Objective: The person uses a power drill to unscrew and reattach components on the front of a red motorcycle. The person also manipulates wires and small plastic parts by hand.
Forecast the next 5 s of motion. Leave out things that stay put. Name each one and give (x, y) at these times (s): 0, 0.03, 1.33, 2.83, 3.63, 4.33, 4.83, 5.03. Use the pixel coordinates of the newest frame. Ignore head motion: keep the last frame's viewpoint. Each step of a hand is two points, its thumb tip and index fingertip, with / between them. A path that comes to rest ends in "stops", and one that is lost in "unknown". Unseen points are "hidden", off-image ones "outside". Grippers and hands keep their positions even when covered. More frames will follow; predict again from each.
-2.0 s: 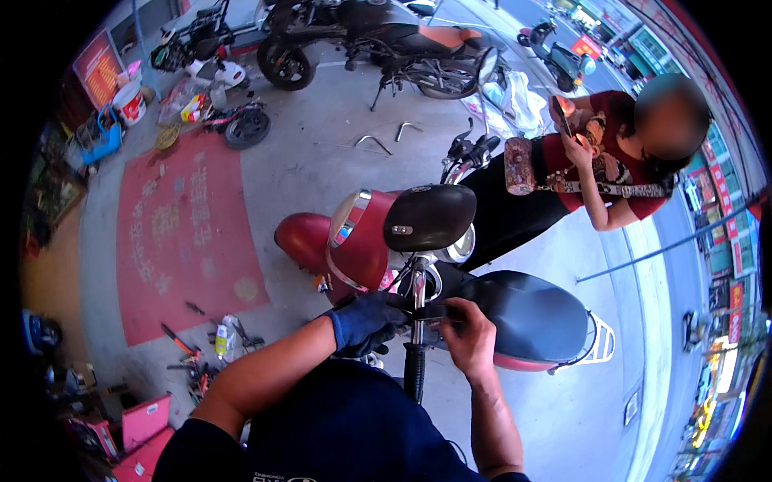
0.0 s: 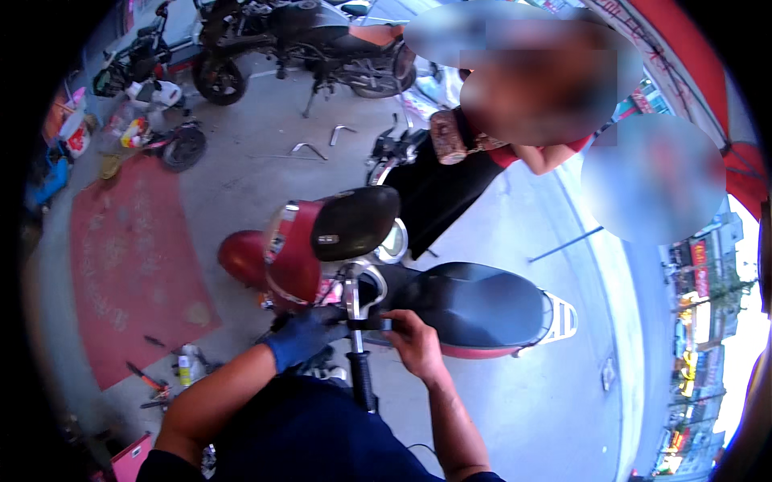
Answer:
black electrical tape roll: (388, 323) (385, 323) (366, 317) (393, 345) (393, 315) stops
right hand: (388, 336)/(388, 318) (389, 336)/(390, 319) (367, 329)/(362, 303) (385, 327)/(387, 316) (394, 327)/(393, 308) (386, 327)/(389, 313) (383, 333)/(387, 310) (380, 324)/(380, 312)

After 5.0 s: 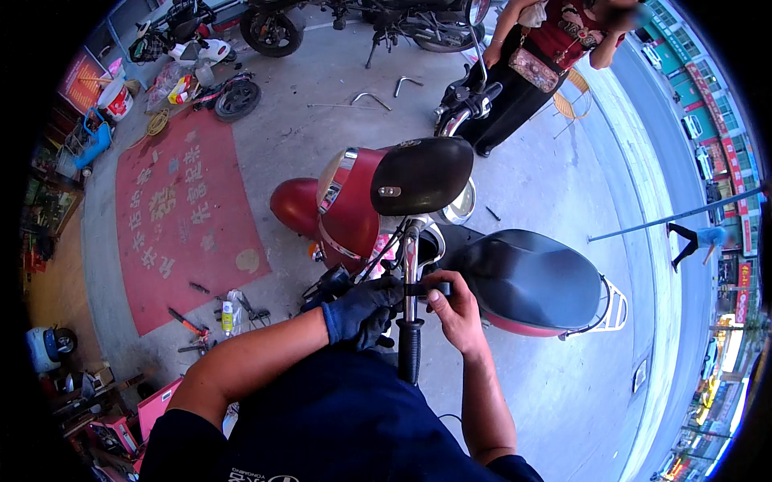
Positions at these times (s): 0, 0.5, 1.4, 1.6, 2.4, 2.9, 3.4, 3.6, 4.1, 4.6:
black electrical tape roll: (440, 288) (439, 290) (432, 291) (403, 280) (661, 309) (539, 368) (420, 396) (348, 432) (245, 404) (241, 413)
left hand: (401, 291)/(406, 294) (403, 292)/(409, 292) (402, 296)/(394, 290) (374, 283)/(370, 278) (395, 281)/(388, 280) (387, 272)/(362, 271) (278, 241)/(290, 263) (324, 308)/(320, 332) (376, 393)/(374, 399) (386, 428)/(395, 432)
right hand: (428, 295)/(431, 280) (430, 293)/(429, 283) (440, 289)/(432, 286) (390, 296)/(396, 295) (665, 320)/(661, 303) (408, 356)/(416, 356) (418, 388)/(426, 395) (356, 427)/(347, 431) (256, 412)/(246, 404) (247, 425)/(241, 413)

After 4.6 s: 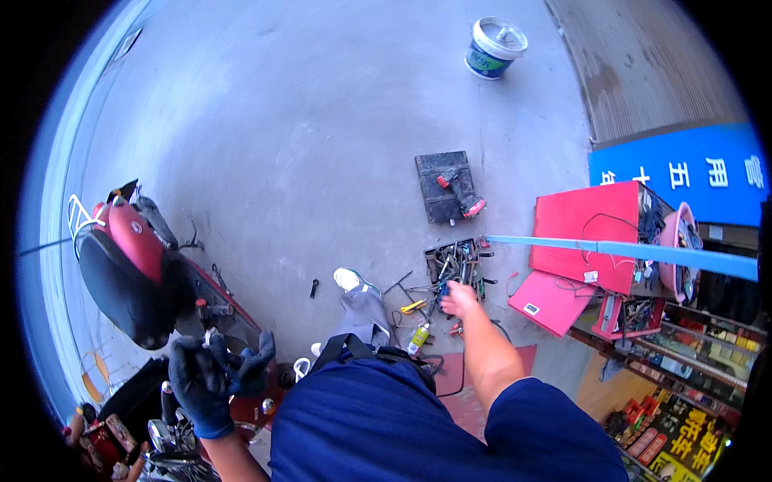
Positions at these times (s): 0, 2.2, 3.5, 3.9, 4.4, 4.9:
left hand: (187, 359)/(186, 339) (170, 391)/(186, 382) (232, 453)/(199, 432) (210, 438)/(200, 435) (168, 422)/(177, 422) (149, 405)/(164, 411)
right hand: (448, 278)/(446, 289) (196, 413)/(169, 408) (185, 350)/(171, 334) (174, 312)/(184, 302) (245, 259)/(243, 251) (219, 279)/(219, 278)

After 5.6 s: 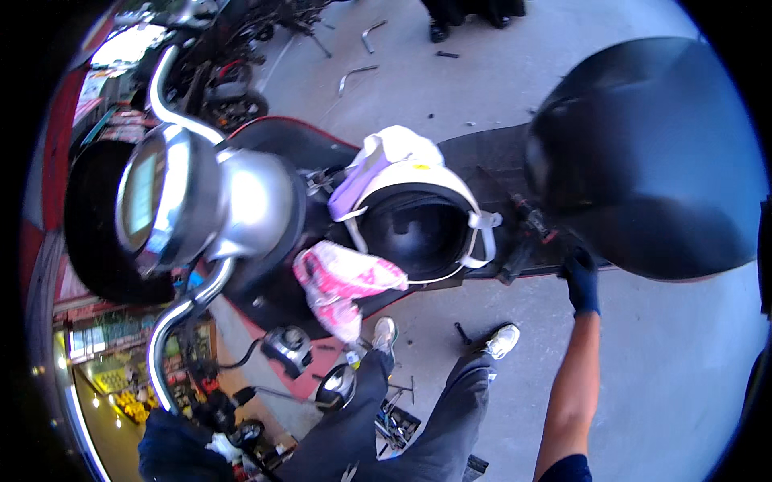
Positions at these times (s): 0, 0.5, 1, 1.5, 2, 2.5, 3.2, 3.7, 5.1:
round mirror and brake lever assembly: (259, 394) (259, 394) (382, 353) (299, 397) (248, 366) (312, 453) (198, 373) (202, 348) (187, 340)
black and silver switch housing: (287, 349) (287, 349) (350, 371) (233, 436) (242, 411) (203, 439) (202, 435) (195, 437) hidden
left hand: (208, 438)/(198, 437) (202, 376)/(204, 356) (319, 340)/(349, 342) (221, 368)/(256, 364) (263, 432)/(241, 361) (259, 439)/(202, 393) (210, 363)/(229, 364) (214, 350)/(233, 357) (210, 337)/(232, 343)
right hand: (568, 258)/(566, 257) (384, 355)/(393, 329) (372, 345)/(386, 316) (307, 413)/(325, 401) (248, 332)/(308, 342) (258, 417)/(279, 389) (251, 421)/(263, 388) (243, 426)/(271, 383) (184, 454)/(158, 406)

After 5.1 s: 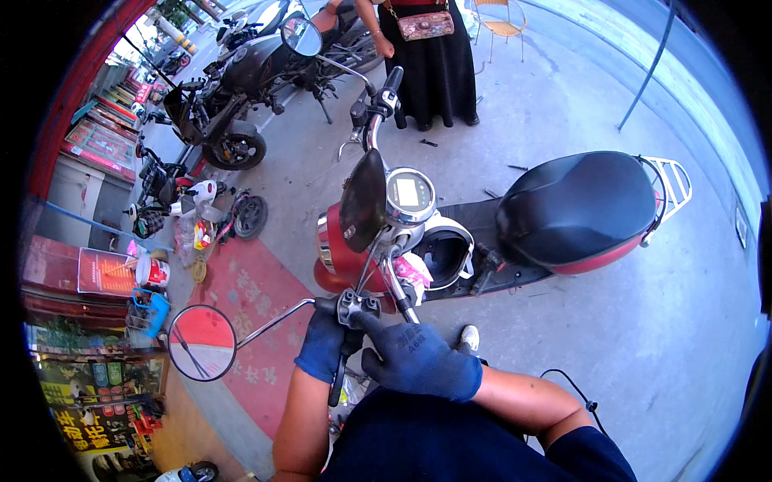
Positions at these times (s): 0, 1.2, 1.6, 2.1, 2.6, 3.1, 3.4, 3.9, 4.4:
round mirror and brake lever assembly: (304, 305) (341, 345) (360, 352) (383, 355) (383, 357) (376, 352) (400, 347) (413, 357) (391, 352)
black and silver switch housing: hidden (410, 292) (433, 297) (418, 309) (415, 312) (416, 316) (425, 315) (423, 307) (418, 314)
left hand: (343, 295)/(363, 298) (364, 308)/(372, 309) (375, 310)/(371, 306) (389, 309)/(396, 304) (399, 308)/(409, 298) (403, 293)/(421, 292) (413, 297)/(439, 297) (416, 302)/(439, 308) (373, 280)/(433, 283)
right hand: (372, 352)/(362, 311) (419, 272)/(402, 294) (435, 283)/(421, 299) (419, 292)/(416, 305) (422, 311)/(424, 297) (432, 331)/(440, 293) (432, 345)/(452, 300) (432, 350)/(450, 315) (423, 340)/(442, 294)

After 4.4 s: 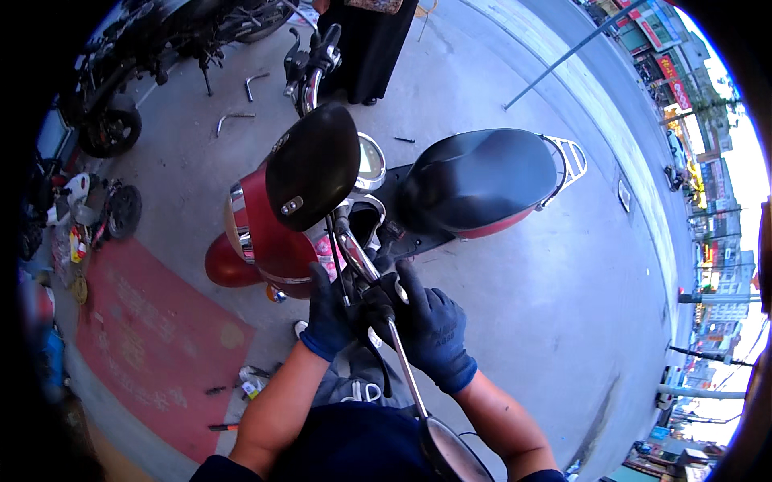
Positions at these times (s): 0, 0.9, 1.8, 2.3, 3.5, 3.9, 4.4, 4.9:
round mirror and brake lever assembly: (394, 337) (409, 361) stops
black and red cordless drill: (390, 237) (390, 237) (538, 351) outside (251, 447) (260, 419) (266, 406) (260, 376)
left hand: (311, 261)/(376, 256) (341, 354)/(344, 356) (264, 312)/(271, 304) (304, 307)/(310, 313) (346, 297)/(344, 315) (371, 264)/(407, 247) (377, 277)/(413, 263) (383, 281)/(413, 270)
right hand: (388, 318)/(407, 264) (393, 286)/(393, 280) (511, 358)/(512, 342) outside (250, 417)/(266, 414) (244, 384)/(272, 381) (245, 371)/(272, 366) (248, 360)/(267, 359)

